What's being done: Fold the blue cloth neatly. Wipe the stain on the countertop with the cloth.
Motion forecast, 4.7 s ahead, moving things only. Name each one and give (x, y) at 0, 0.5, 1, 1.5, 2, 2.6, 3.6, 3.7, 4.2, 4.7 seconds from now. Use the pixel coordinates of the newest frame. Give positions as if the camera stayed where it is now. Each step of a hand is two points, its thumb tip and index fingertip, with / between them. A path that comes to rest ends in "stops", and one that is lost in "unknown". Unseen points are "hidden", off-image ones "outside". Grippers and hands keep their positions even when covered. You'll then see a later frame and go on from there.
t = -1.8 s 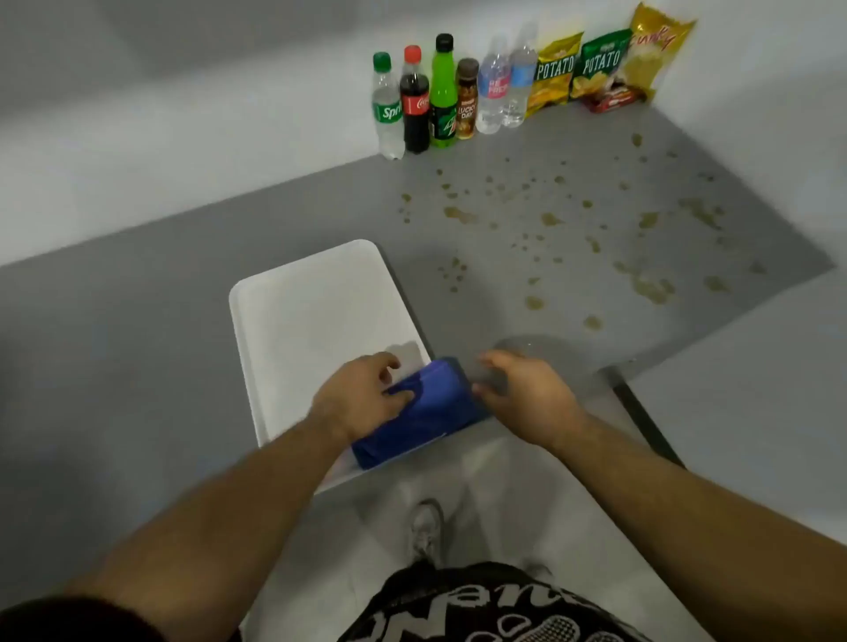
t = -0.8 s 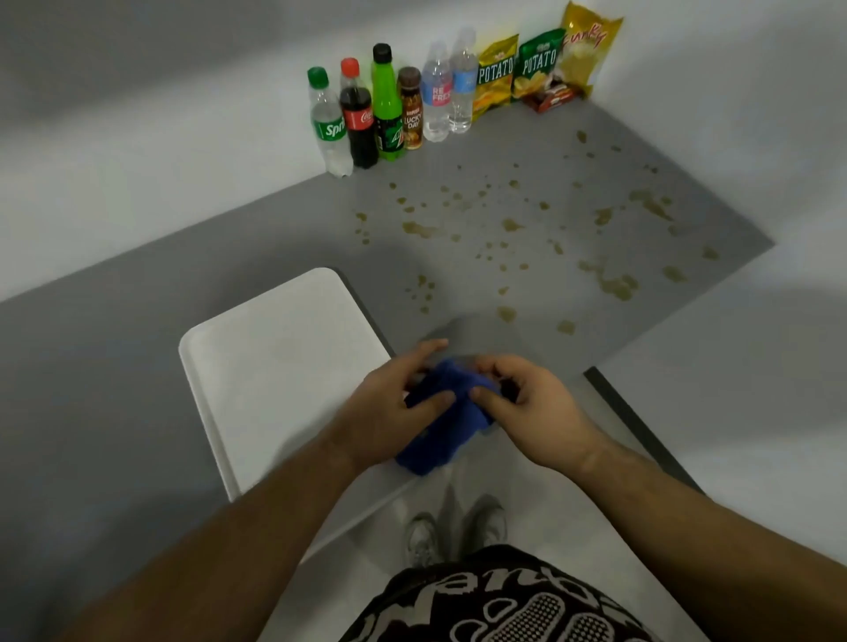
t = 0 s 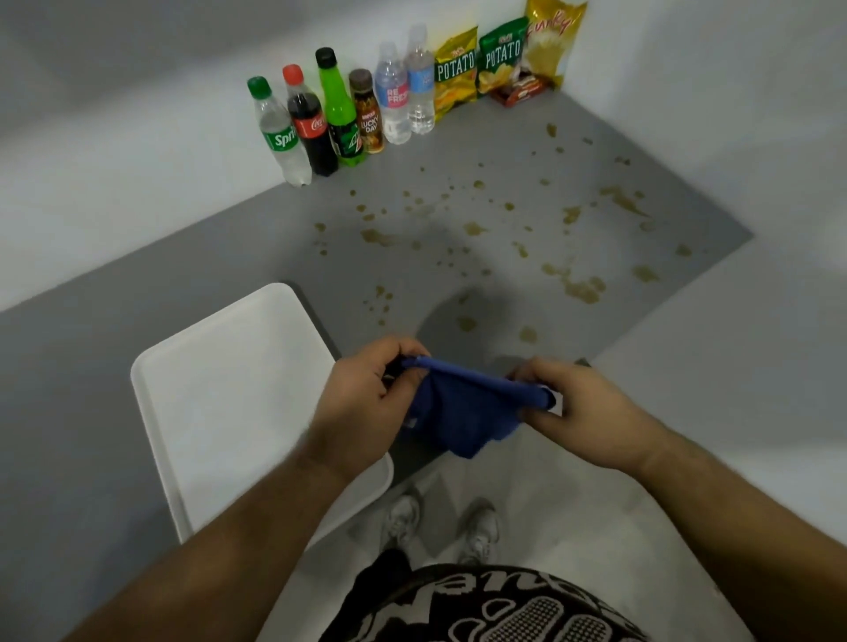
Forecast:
blue cloth: (467, 402) (453, 392) (462, 400) (454, 391) (455, 384) (449, 356) (420, 349) (426, 344) (410, 341) (397, 316)
left hand: (416, 366)/(430, 363) (397, 390)/(390, 386) (403, 399)/(399, 397) (394, 372)/(390, 369) (347, 365)/(332, 348) (347, 365)/(332, 343) (324, 316)/(312, 293) stops
right hand: (523, 410)/(520, 402) (498, 341)/(492, 337) (504, 343)/(498, 347) (469, 358)/(472, 330) (402, 379)/(438, 334) (394, 347)/(432, 306) (376, 349)/(400, 305) (380, 341)/(405, 299) (365, 349)/(384, 301) (351, 315)/(373, 275)

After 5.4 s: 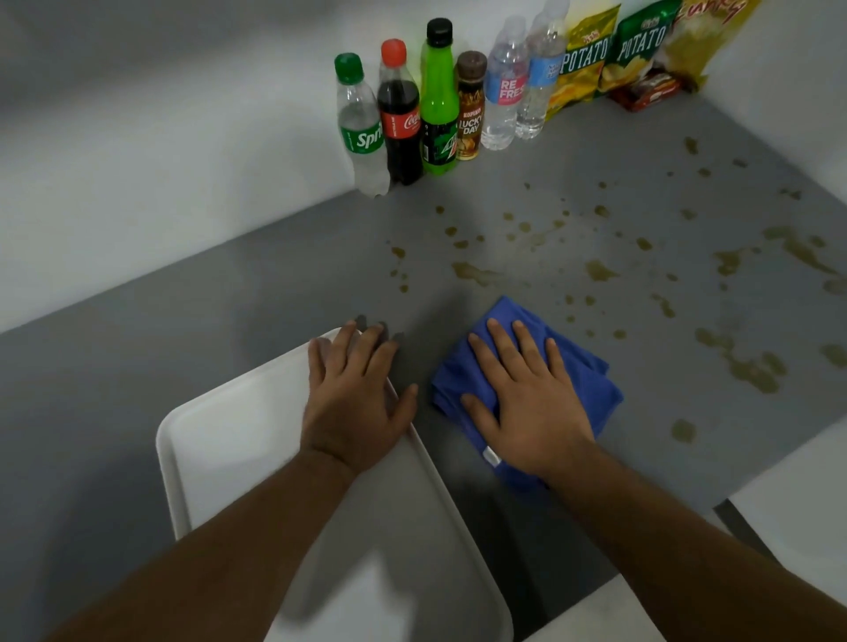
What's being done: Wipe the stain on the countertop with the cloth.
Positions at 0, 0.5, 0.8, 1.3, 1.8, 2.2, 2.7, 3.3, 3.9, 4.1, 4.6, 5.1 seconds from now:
blue cloth: (524, 392) (482, 353) (467, 363) (467, 344) (460, 315) (436, 305) (438, 307) (451, 290) (456, 258) (428, 270) (445, 263) (491, 303)
left hand: (410, 385)/(389, 345) (349, 282)/(345, 269) (352, 284)/(346, 250) (352, 284)/(344, 250) (352, 283)/(343, 248) (349, 259)/(340, 235) (347, 263)/(342, 227) (346, 262)/(342, 228) (347, 263)/(343, 225) (348, 261)/(342, 224) (348, 262)/(342, 228) (360, 260)/(348, 226)
right hand: (466, 390)/(479, 335) (427, 344)/(442, 297) (407, 362)/(428, 310) (408, 345)/(436, 293) (406, 302)/(430, 259) (379, 305)/(394, 260) (378, 309)/(399, 262) (397, 274)/(421, 237) (404, 247)/(421, 211) (378, 264)/(388, 225) (394, 254)/(415, 217) (443, 289)/(457, 247)

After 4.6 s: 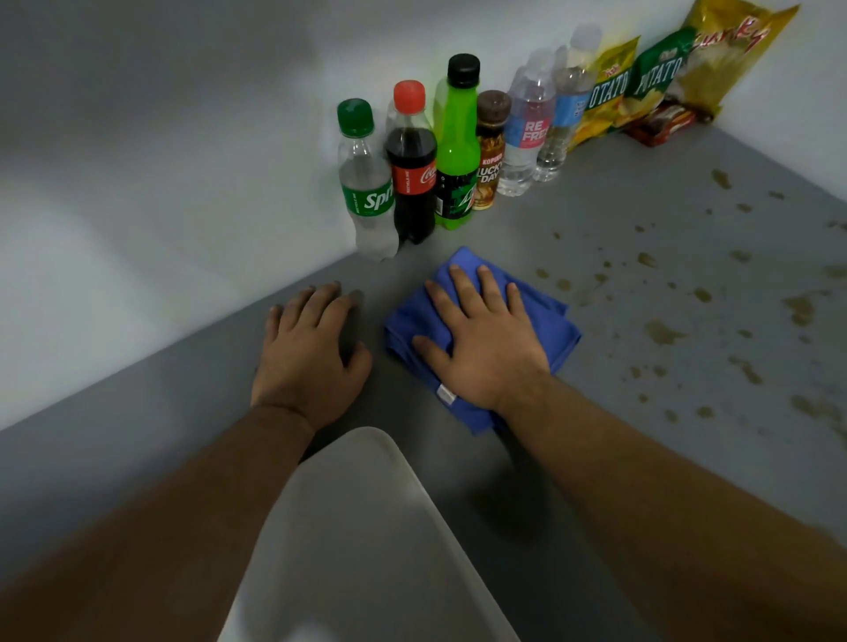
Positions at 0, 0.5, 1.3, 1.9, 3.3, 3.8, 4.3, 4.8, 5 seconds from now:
blue cloth: (480, 338) (546, 386) (608, 468) (665, 481) (815, 596) (821, 596) (820, 576) outside outside
left hand: (361, 348)/(348, 303) (375, 343)/(354, 299) (501, 388)/(482, 342) (514, 394)/(486, 348) (610, 456)/(585, 398) (606, 457)/(581, 401) (644, 462)/(622, 405) (726, 454)/(706, 406) (724, 455)/(709, 406)
right hand: (418, 334)/(435, 282) (486, 374)/(493, 317) (539, 466)/(552, 391) (599, 467)/(612, 395) (736, 598)/(727, 496) (737, 591)/(734, 491) (739, 558)/(743, 465) (769, 506)/(769, 428) (834, 537)/(814, 449)

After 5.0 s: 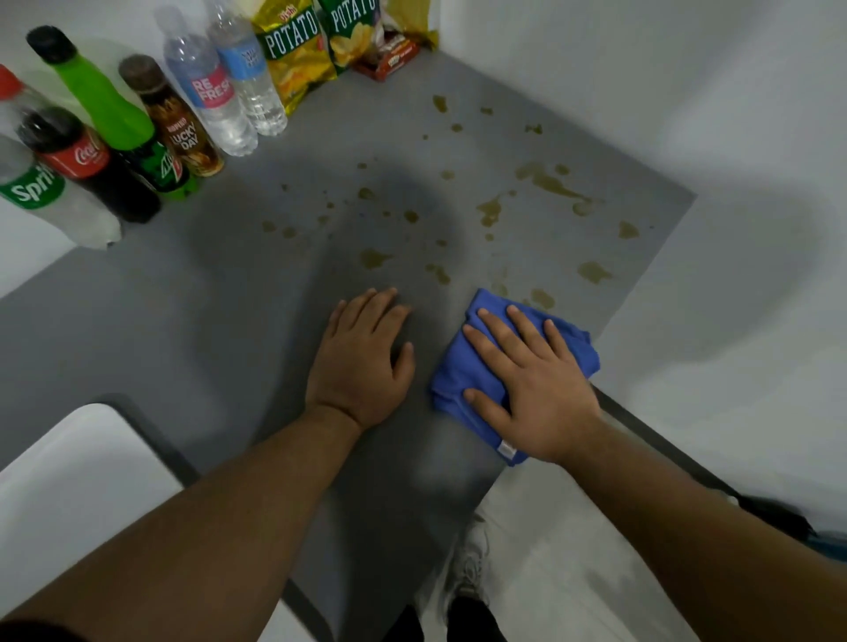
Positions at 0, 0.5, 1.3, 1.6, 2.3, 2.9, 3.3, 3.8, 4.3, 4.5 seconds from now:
blue cloth: (513, 375) (509, 368) (504, 320) (457, 313) (429, 316) (419, 320) (404, 295) (403, 293) (384, 290) (347, 289)
left hand: (403, 346)/(399, 310) (407, 339)/(402, 307) (334, 314)/(313, 286) (330, 310)/(306, 277) (327, 315)/(304, 280) (318, 307)/(305, 279) (280, 282)/(266, 265) (269, 291)/(252, 267) (260, 287)/(253, 267) (261, 284)/(254, 268)
right hand: (469, 385)/(472, 324) (451, 385)/(456, 317) (441, 326)/(454, 264) (391, 315)/(414, 256) (370, 330)/(384, 266) (364, 339)/(371, 278) (338, 293)/(368, 238) (338, 295)/(364, 239) (325, 296)/(343, 240) (283, 292)/(307, 237)

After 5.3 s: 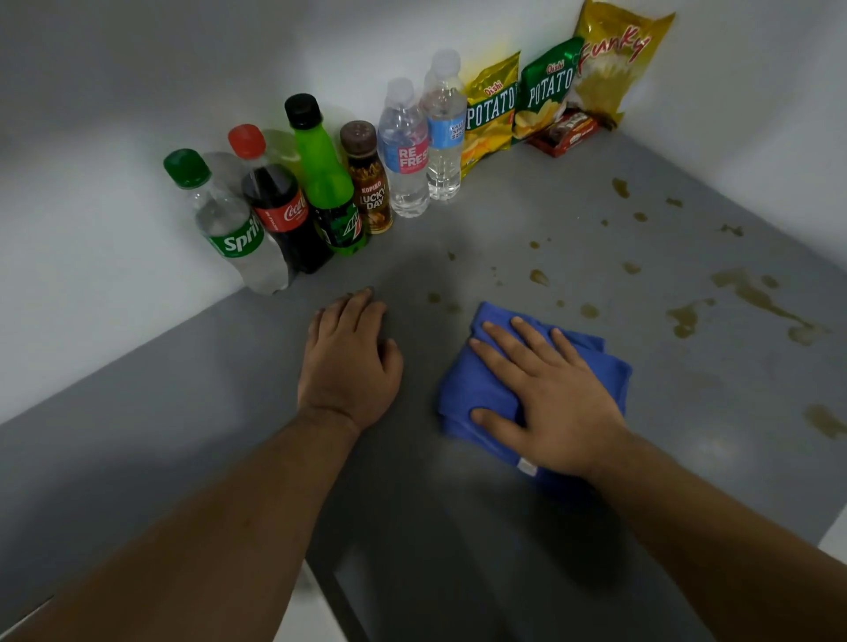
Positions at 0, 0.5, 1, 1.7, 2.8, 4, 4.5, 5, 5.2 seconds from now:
blue cloth: (535, 396) (501, 368) (481, 340) (493, 330) (495, 338) (579, 474) (660, 464) (731, 464) (745, 519)
left hand: (388, 343)/(377, 308) (388, 342)/(377, 308) (387, 341)/(376, 309) (385, 343)/(376, 309) (386, 341)/(374, 305) (398, 351)/(385, 315) (565, 428)/(562, 389) (578, 427)/(563, 384) (588, 432)/(569, 389)
right hand: (476, 409)/(479, 339) (444, 385)/(448, 316) (424, 348)/(431, 288) (444, 345)/(437, 287) (448, 350)/(443, 294) (523, 485)/(523, 405) (597, 448)/(607, 380) (664, 443)/(679, 378) (684, 513)/(678, 429)

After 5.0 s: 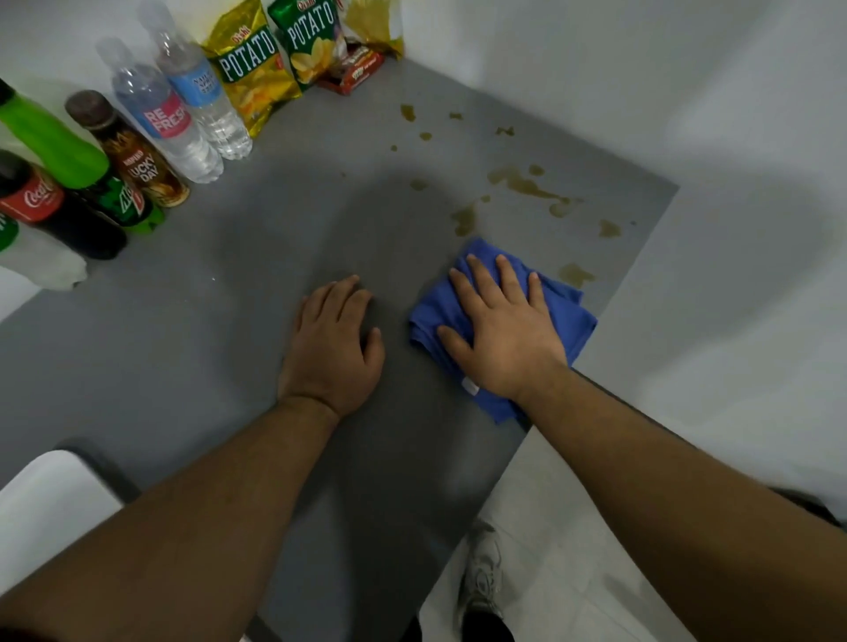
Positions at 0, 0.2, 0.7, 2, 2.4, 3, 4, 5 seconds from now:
blue cloth: (502, 328) (509, 367) (529, 338) (575, 287) (573, 283) (582, 277) (583, 213) (565, 231)
left hand: (372, 332)/(360, 300) (376, 334)/(365, 303) (378, 335)/(365, 305) (444, 281)/(436, 248) (448, 280)/(438, 250) (450, 282)/(439, 250) (446, 283)/(437, 249) (419, 259)/(408, 228)
right hand: (442, 325)/(458, 269) (458, 376)/(456, 312) (476, 342)/(482, 280) (543, 301)/(546, 244) (528, 294)/(530, 238) (538, 284)/(545, 230) (524, 202)/(545, 163) (510, 228)/(515, 185)

